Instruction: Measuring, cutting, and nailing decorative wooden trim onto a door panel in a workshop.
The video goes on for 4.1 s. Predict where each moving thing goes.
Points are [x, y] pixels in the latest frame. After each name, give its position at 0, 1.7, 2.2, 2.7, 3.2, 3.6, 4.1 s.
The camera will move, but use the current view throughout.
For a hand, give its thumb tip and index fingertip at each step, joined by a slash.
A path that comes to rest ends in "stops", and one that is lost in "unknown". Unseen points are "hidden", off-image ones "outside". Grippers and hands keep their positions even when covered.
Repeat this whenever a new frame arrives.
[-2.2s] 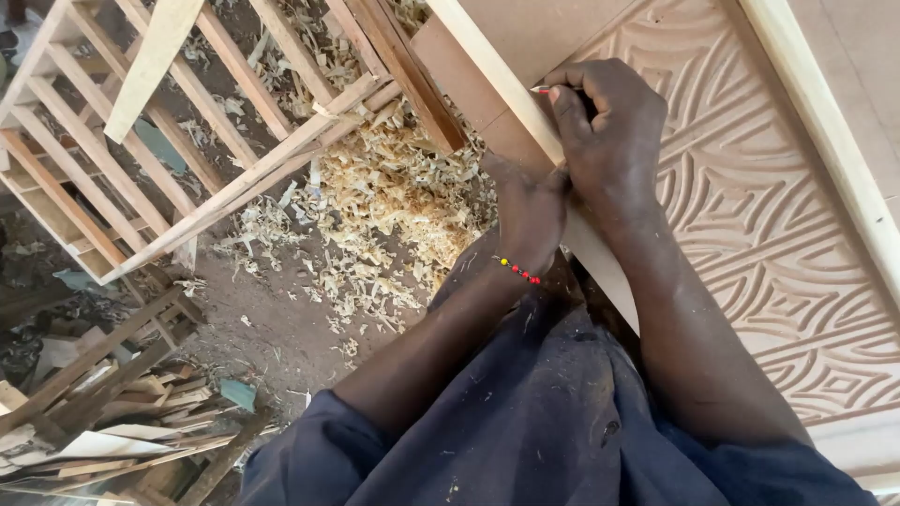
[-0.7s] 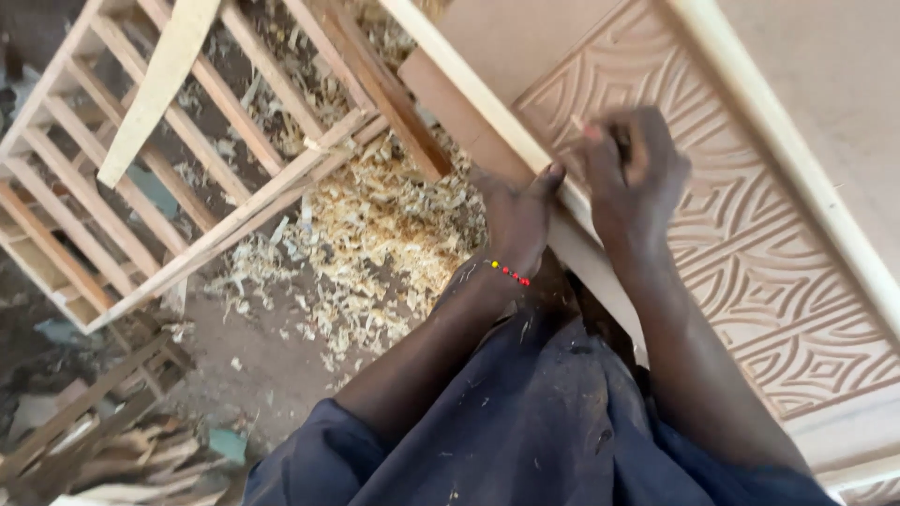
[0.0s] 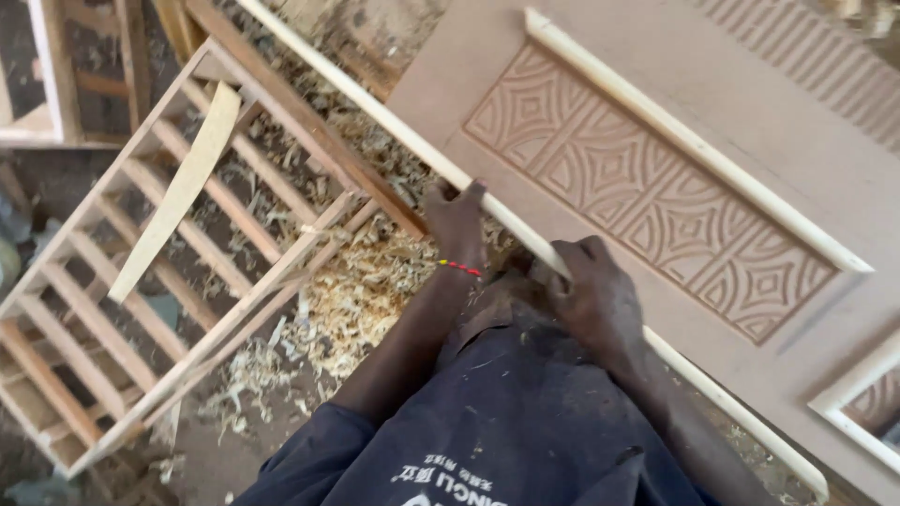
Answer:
pale wooden trim strip: [492, 207] outside outside [796, 415] outside outside outside
metal try square: hidden outside outside outside outside outside [877, 325]
left hand: [488, 173]/[455, 175] outside outside outside [898, 415]/[888, 387] outside outside

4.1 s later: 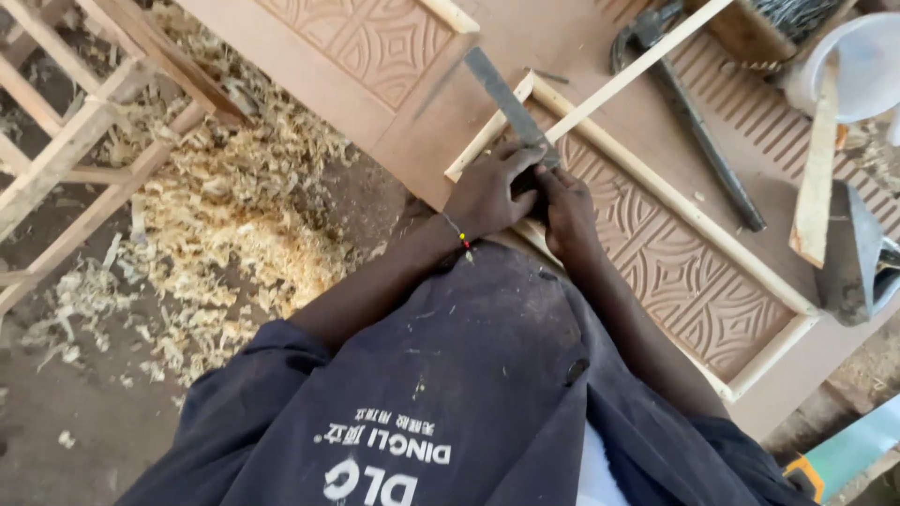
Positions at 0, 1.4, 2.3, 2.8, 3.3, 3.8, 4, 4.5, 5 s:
pale wooden trim strip: [577, 114] [579, 112] [579, 106] [574, 119] [567, 138] [588, 119] [580, 126] stops
short red pencil: hidden [560, 135] [564, 125] [565, 128] [566, 130] [567, 133] [600, 134] [632, 161] [608, 152]
metal try square: [517, 115] [515, 117] [512, 113] [516, 118] [607, 111] [548, 112] [549, 116] [551, 124] [553, 125]
left hand: [536, 190]/[547, 151] [535, 186]/[544, 150] [532, 186]/[543, 151] [534, 187]/[545, 152] [527, 179]/[539, 160] [547, 180]/[547, 138] [545, 177]/[549, 138] [552, 176]/[553, 136] [523, 174]/[549, 130]
right hand: [535, 162]/[530, 168] [573, 136]/[571, 137] [571, 129]/[568, 131] [563, 171]/[550, 168] [607, 152]/[621, 137] [546, 173]/[552, 154] [560, 174]/[575, 148] [618, 167]/[634, 183] [609, 161]/[618, 164]

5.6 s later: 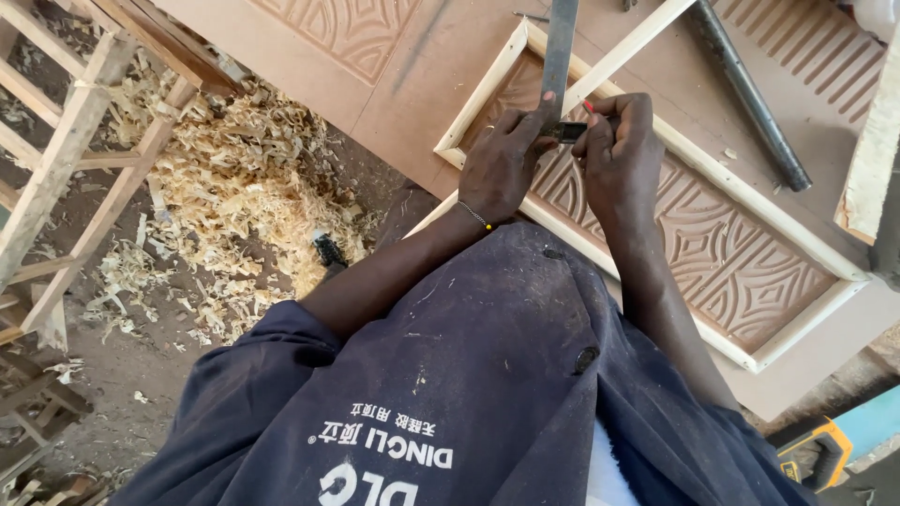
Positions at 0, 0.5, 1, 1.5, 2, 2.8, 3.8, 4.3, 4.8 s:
pale wooden trim strip: [588, 83] [587, 81] [588, 82] [594, 73] [591, 71] [597, 74] [559, 128] [616, 329] [680, 452]
short red pencil: [589, 108] [621, 99] [622, 102] [569, 106] [565, 101] [597, 87] [605, 182] stops
metal try square: [555, 77] [555, 78] [556, 79] [556, 67] [558, 59] [557, 56] [583, 157] stops
hand saw with orange and black handle: [851, 433] [851, 433] [851, 433] [851, 433] [851, 433] [851, 433] [851, 433] [851, 433] [864, 473]
left hand: [537, 142]/[549, 92] [545, 142]/[550, 95] [557, 143]/[553, 107] [560, 141]/[555, 111] [561, 139]/[552, 114] [556, 136]/[556, 102] [558, 160]/[530, 168] [590, 346]/[588, 343] [659, 454]/[644, 454]
right hand: [601, 117]/[599, 116] [630, 114]/[628, 108] [632, 112]/[629, 104] [569, 114]/[577, 107] [565, 115]/[572, 108] [588, 122]/[577, 107] [629, 277]/[653, 263] [668, 456]/[695, 456] [776, 482]/[790, 472]

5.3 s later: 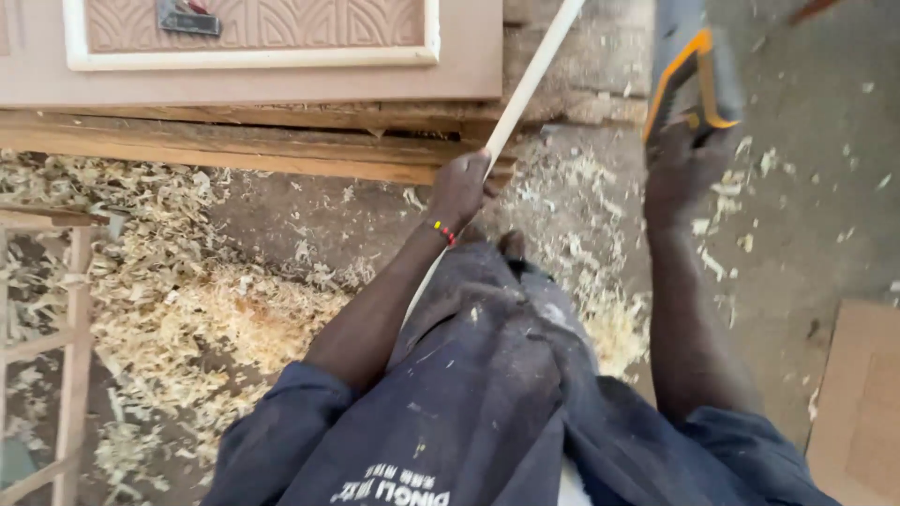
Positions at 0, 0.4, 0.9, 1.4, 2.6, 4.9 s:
pale wooden trim strip: [502, 134] [555, 112] [620, 131] [574, 192] hidden hidden
hand saw with orange and black handle: [685, 49] [816, 149] [694, 239] [696, 252] [721, 286] [696, 218]
left hand: [483, 150]/[498, 175] [548, 121]/[554, 150] [612, 123]/[615, 154] [624, 108]/[618, 149] [617, 133]/[627, 159] [600, 128]/[594, 152]
right hand: [687, 123]/[684, 116] [729, 249]/[719, 276] [673, 321]/[677, 325] [685, 342]/[681, 349] [706, 362]/[707, 374] [669, 264]/[669, 257]

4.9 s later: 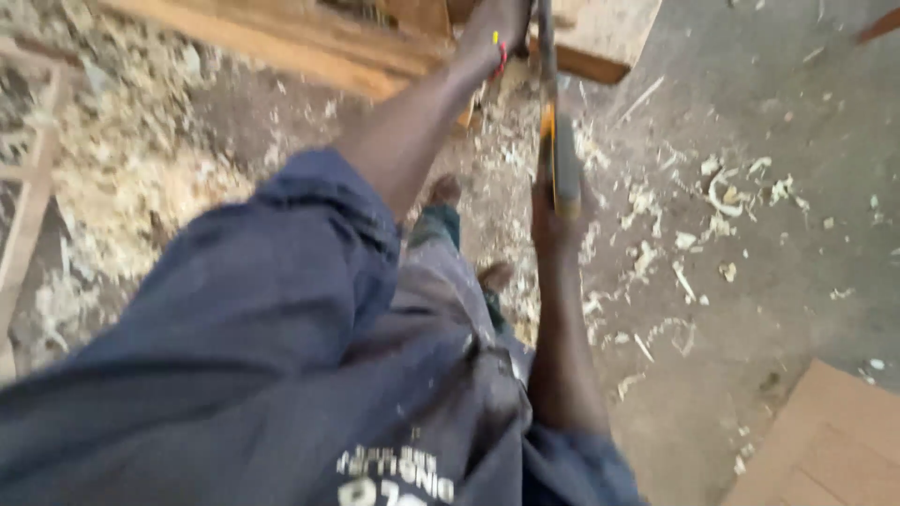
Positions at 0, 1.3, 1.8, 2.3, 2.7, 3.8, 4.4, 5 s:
pale wooden trim strip: hidden hidden hidden [462, 77] [240, 26] outside outside outside
hand saw with orange and black handle: [550, 98] [512, 87] [492, 107] [433, 76] outside hidden hidden hidden
left hand: [530, 21]/[522, 55] outside/[528, 7] outside/[529, 14] outside/[525, 39] outside outside outside outside
right hand: [540, 180]/[547, 175] [542, 199]/[547, 215] [541, 205]/[544, 221] [562, 199]/[559, 207] outside outside outside outside

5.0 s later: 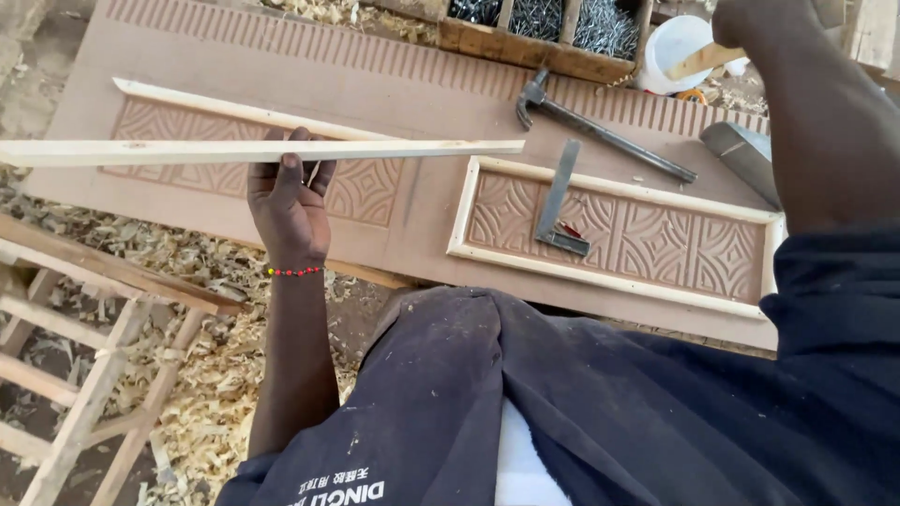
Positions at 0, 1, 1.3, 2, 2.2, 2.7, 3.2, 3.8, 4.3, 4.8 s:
pale wooden trim strip: [253, 150] [372, 138] [404, 112] [398, 105] [390, 111] [388, 98] [384, 97] [389, 91] [381, 98] [392, 93]
flat wooden glue spreader stick: [703, 59] [729, 158] [721, 127] [646, 108] [641, 96] [575, 96] [498, 119] [426, 134] [382, 162] [326, 175]
left hand: [291, 158]/[279, 136] [394, 146]/[383, 122] [426, 126]/[409, 111] [419, 113]/[397, 110] [416, 120]/[391, 110] [405, 112]/[384, 100] [401, 105]/[383, 89] [413, 101]/[396, 78] [402, 100]/[388, 81] [415, 97]/[397, 71]
right hand: [701, 35]/[717, 29] [741, 181]/[733, 171] [721, 174]/[721, 159] [665, 144]/[665, 132] [666, 140]/[672, 123] [628, 150]/[627, 139] [571, 166]/[566, 154] [530, 170]/[522, 161] [493, 186]/[487, 185] [458, 188]/[453, 187]

